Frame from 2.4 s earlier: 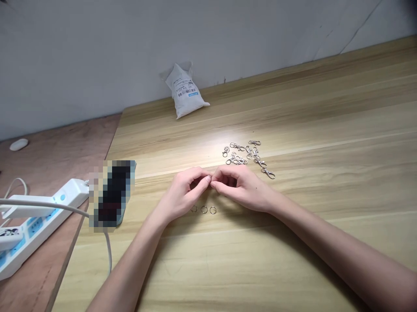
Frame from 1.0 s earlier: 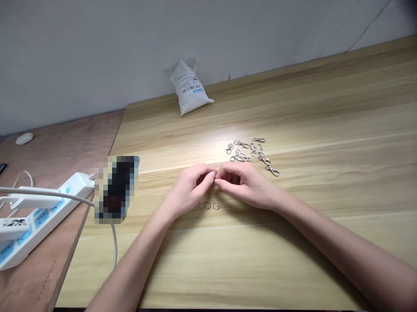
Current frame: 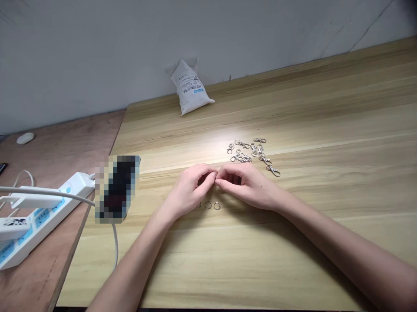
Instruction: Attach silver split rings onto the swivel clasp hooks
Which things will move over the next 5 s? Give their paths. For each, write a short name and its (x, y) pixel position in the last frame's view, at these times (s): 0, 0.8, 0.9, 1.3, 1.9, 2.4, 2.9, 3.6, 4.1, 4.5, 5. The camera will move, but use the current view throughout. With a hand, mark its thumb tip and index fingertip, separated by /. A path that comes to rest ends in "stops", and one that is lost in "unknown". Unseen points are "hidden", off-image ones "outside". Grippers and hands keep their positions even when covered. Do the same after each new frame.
left hand: (215, 175)/(219, 182) (216, 175)/(220, 182) (216, 175)/(220, 181) (215, 173)/(218, 176) (217, 172)/(216, 177) (217, 171)/(218, 179) (217, 172)/(217, 183) (217, 173)/(213, 188) stops
right hand: (218, 183)/(222, 189) (217, 179)/(223, 187) (217, 178)/(222, 187) (219, 175)/(222, 181) (220, 175)/(221, 179) (218, 177)/(219, 183) stops

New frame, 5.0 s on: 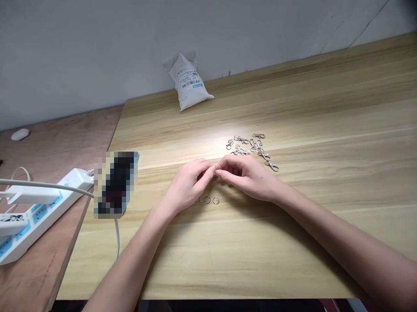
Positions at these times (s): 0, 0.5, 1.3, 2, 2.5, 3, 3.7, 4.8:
left hand: (216, 169)/(213, 182) (216, 169)/(213, 182) (215, 166)/(218, 167) (214, 172)/(219, 168) (216, 172)/(215, 175) stops

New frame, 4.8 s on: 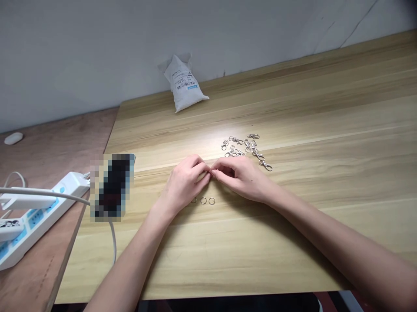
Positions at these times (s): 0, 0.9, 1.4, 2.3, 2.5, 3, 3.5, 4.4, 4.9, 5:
silver split ring: (210, 171) (212, 167) (213, 168) (214, 160) (215, 162) (216, 159) (214, 163) (211, 164) stops
left hand: (208, 172)/(208, 174) (209, 169)/(210, 168) (210, 170)/(211, 169) (210, 167)/(215, 167) (212, 170)/(219, 169) (213, 169)/(218, 169) (214, 169)/(217, 170) (208, 168)/(211, 169) (205, 166)/(210, 166) (205, 166)/(210, 166)
right hand: (215, 173)/(214, 179) (217, 170)/(216, 172) (217, 172)/(218, 175) (218, 158)/(216, 165) (218, 160)/(215, 164) (219, 160)/(216, 161) (219, 163)/(216, 165) (216, 169)/(211, 166) (216, 165)/(209, 166) (218, 165)/(210, 165)

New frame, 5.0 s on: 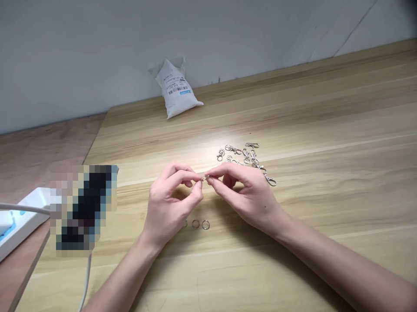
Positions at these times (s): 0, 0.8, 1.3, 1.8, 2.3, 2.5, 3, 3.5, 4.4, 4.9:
left hand: (198, 182)/(203, 182) (202, 184)/(206, 185) (203, 185)/(207, 188) (199, 184)/(204, 186) (199, 183)/(202, 184) (199, 182)/(203, 185) (202, 183)/(204, 186) (205, 186)/(207, 186) stops
right hand: (213, 181)/(204, 181) (209, 185)/(212, 193) (209, 185)/(213, 194) (209, 185)/(200, 180) (208, 183)/(205, 189) (208, 185)/(207, 191) (209, 183)/(206, 190) (212, 185)/(212, 194) (212, 185)/(212, 195) (213, 187)/(214, 197)

